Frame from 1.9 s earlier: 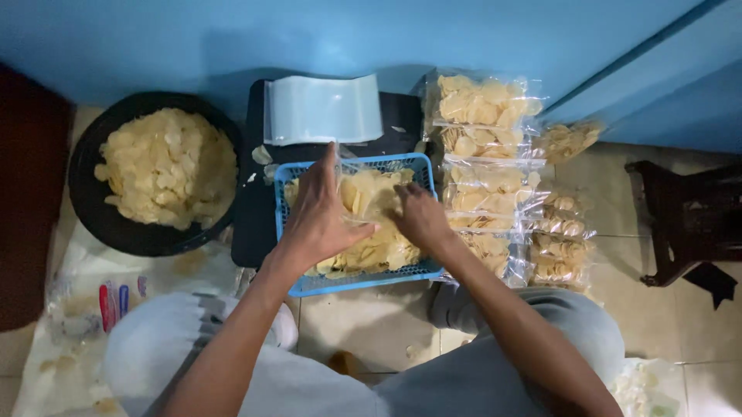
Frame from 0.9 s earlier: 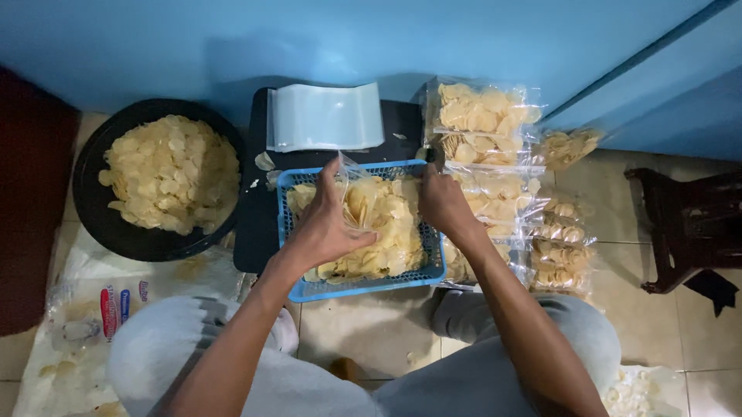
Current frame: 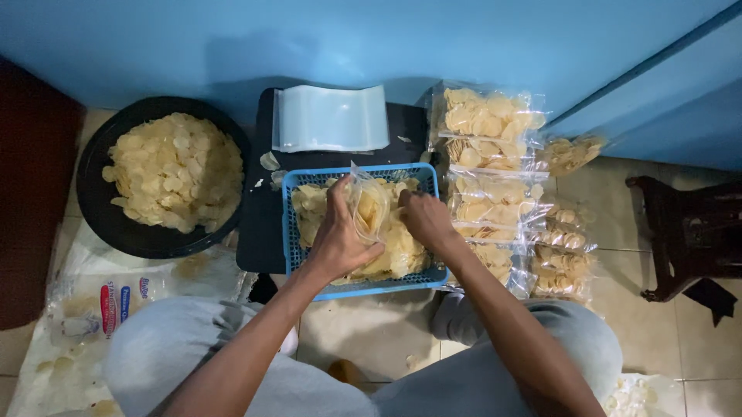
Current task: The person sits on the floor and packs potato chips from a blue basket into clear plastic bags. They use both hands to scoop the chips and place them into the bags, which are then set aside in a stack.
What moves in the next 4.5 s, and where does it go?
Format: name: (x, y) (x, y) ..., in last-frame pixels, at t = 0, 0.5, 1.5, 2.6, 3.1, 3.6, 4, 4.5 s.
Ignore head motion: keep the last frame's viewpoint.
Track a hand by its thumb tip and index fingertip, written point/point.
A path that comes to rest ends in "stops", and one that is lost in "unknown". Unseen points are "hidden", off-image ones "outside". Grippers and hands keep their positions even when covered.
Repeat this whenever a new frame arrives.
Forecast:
clear plastic bag of chips: (369, 208) (385, 205) (397, 205) (392, 205) (391, 204) (386, 202) (364, 194) (341, 184)
handful of potato chips: hidden (435, 170) (421, 173) (400, 187) hidden hidden hidden hidden
left hand: (381, 244)/(350, 171) (398, 244)/(358, 158) (405, 243)/(376, 160) (403, 243)/(374, 164) (402, 238)/(363, 160) (410, 238)/(350, 156) (404, 240)/(355, 156) (367, 209)/(312, 139)
right hand: (403, 216)/(403, 207) (433, 180)/(441, 165) (418, 185)/(431, 181) (404, 193)/(406, 200) (408, 187)/(407, 193) (393, 212)/(398, 231) (437, 198)/(428, 170) (367, 254)/(372, 233)

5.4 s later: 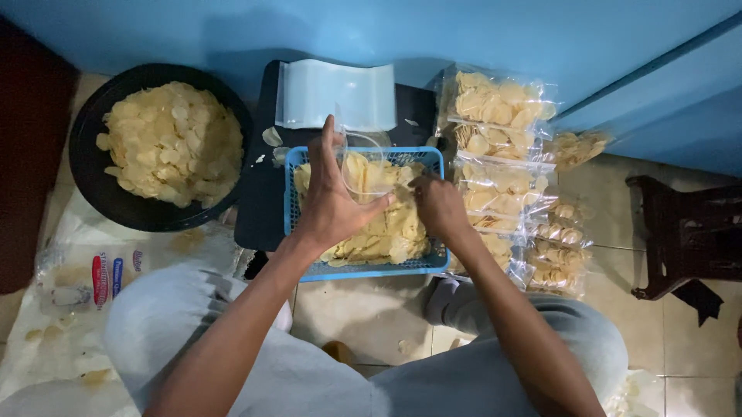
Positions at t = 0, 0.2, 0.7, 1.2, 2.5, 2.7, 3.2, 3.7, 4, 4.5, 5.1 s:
clear plastic bag of chips: (363, 171) (369, 169) (375, 173) (398, 194) (399, 193) (401, 194) (400, 193) (398, 192) (391, 186) (384, 193) (388, 191)
handful of potato chips: hidden hidden hidden (428, 175) (421, 201) (418, 192) hidden hidden hidden hidden hidden
left hand: (388, 198)/(332, 116) (394, 199)/(339, 118) (401, 206)/(342, 122) (409, 229)/(379, 147) (407, 226)/(384, 148) (409, 230)/(384, 147) (410, 229)/(387, 148) (410, 227)/(379, 143) (411, 228)/(365, 138) (390, 232)/(363, 153) (397, 227)/(366, 153)
right hand: (415, 196)/(408, 188) (394, 218)/(398, 186) (422, 185)/(422, 184) (420, 172)/(439, 181) (414, 202)/(430, 210) (422, 189)/(432, 204) (420, 179)/(419, 175) (443, 160)/(453, 163) (409, 227)/(416, 211) (425, 207)/(425, 195) (437, 190)/(434, 175)

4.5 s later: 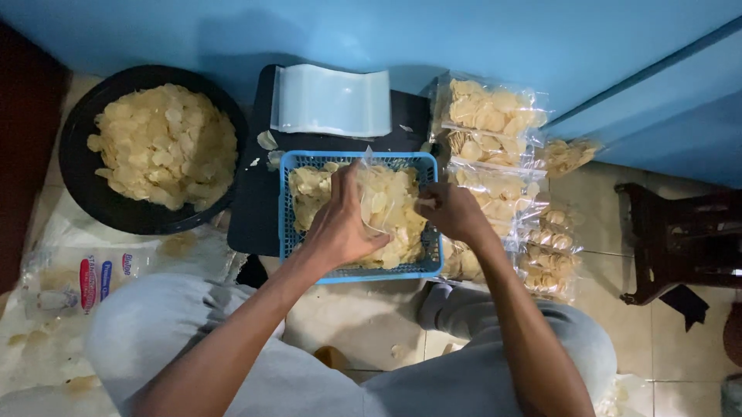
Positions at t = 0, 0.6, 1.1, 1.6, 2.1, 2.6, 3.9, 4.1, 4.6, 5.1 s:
clear plastic bag of chips: (380, 197) (384, 195) (388, 198) (397, 197) (396, 197) (396, 196) (395, 197) (397, 197) (396, 198) (361, 187)
handful of potato chips: hidden (430, 193) (438, 170) (412, 185) (413, 171) (409, 177) hidden hidden hidden hidden
left hand: (386, 236)/(360, 157) (393, 231)/(363, 157) (396, 234)/(367, 160) (399, 229)/(375, 159) (399, 231)/(373, 159) (398, 231)/(375, 162) (400, 230)/(377, 162) (401, 232)/(379, 160) (399, 237)/(376, 150) (373, 213)/(338, 144)
right hand: (420, 211)/(420, 200) (432, 195)/(430, 180) (455, 175)/(456, 154) (428, 183)/(431, 170) (425, 176)/(431, 169) (429, 174)/(423, 171) (413, 183)/(410, 181) (415, 179)/(411, 175) (418, 199)/(420, 187) (420, 207)/(429, 209)

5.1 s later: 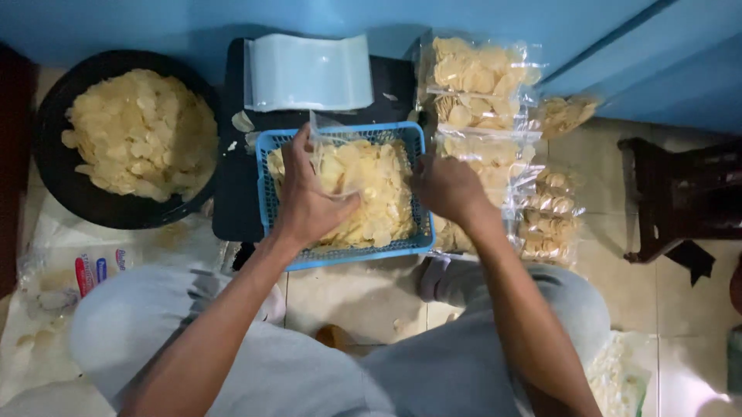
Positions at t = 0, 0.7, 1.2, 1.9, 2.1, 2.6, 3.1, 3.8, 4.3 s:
clear plastic bag of chips: (339, 166) (356, 172) (363, 172) stops
handful of potato chips: hidden hidden (411, 136) (384, 161) (382, 154) (366, 152) hidden hidden hidden
left hand: (354, 192)/(308, 120) (363, 207)/(330, 133) (368, 207)/(336, 134) (370, 203)/(343, 134) (371, 203)/(342, 135) (371, 206)/(344, 134) stops
right hand: (407, 182)/(417, 183) (408, 180)/(412, 185) (407, 148)/(414, 148) (374, 168)/(414, 179) (371, 160)/(403, 177) (365, 147)/(391, 154) (388, 166)/(389, 163) (384, 169)/(385, 162) (381, 162)/(377, 148)

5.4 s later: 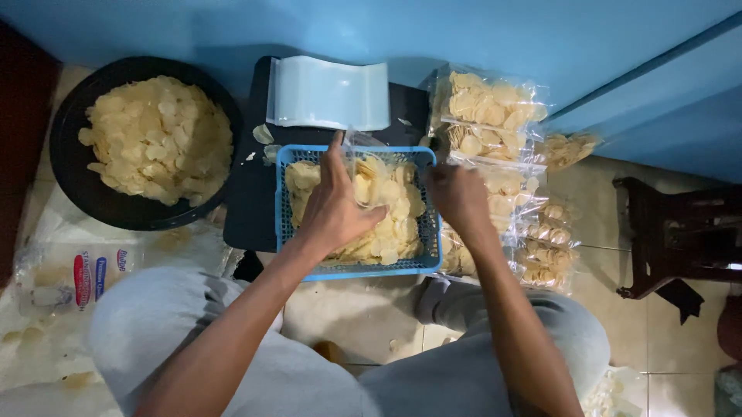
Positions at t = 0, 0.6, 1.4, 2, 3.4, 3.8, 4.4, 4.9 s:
clear plastic bag of chips: (369, 176) (372, 185) (374, 182) (382, 186) (394, 190) (397, 191) (393, 196) (399, 195)
handful of potato chips: hidden hidden hidden (430, 147) (388, 212) (389, 217) hidden hidden
left hand: (383, 206)/(341, 128) (382, 219)/(351, 135) (385, 211)/(352, 133) (390, 220)/(357, 135) (399, 230)/(374, 147) (407, 241)/(377, 148) (407, 241)/(378, 152) (403, 232)/(375, 151)
right hand: (422, 180)/(424, 177) (407, 213)/(411, 198) (390, 216)/(395, 186) (431, 153)/(439, 128) (397, 215)/(391, 213) (400, 213)/(396, 215) (396, 220)/(395, 223) (431, 200)/(423, 183)

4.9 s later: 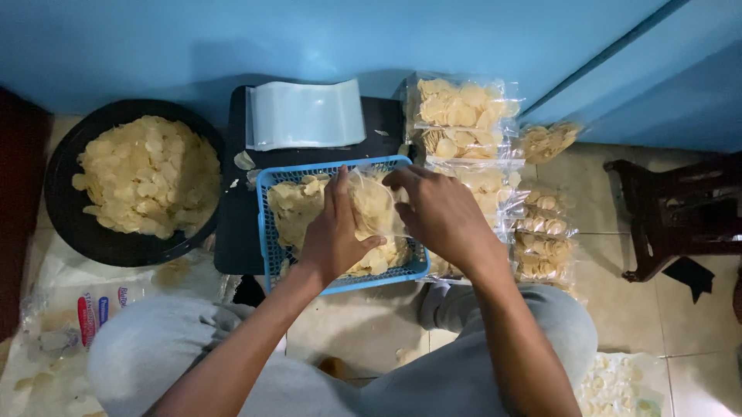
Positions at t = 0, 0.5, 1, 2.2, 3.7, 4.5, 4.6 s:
clear plastic bag of chips: (372, 205) (366, 203) (367, 204) (363, 219) (291, 235) (286, 260) (290, 261)
left hand: (383, 240)/(344, 165) (381, 236)/(342, 164) (379, 237)/(344, 163) (385, 260)/(334, 184) (246, 225)/(282, 217) (237, 225)/(277, 222) (236, 215)/(271, 221)
right hand: (401, 207)/(391, 191) (383, 198)/(379, 177) (389, 191)/(384, 196) (378, 205)/(371, 205) (435, 262)/(413, 251) (370, 263)/(381, 203) (367, 256)/(377, 209)

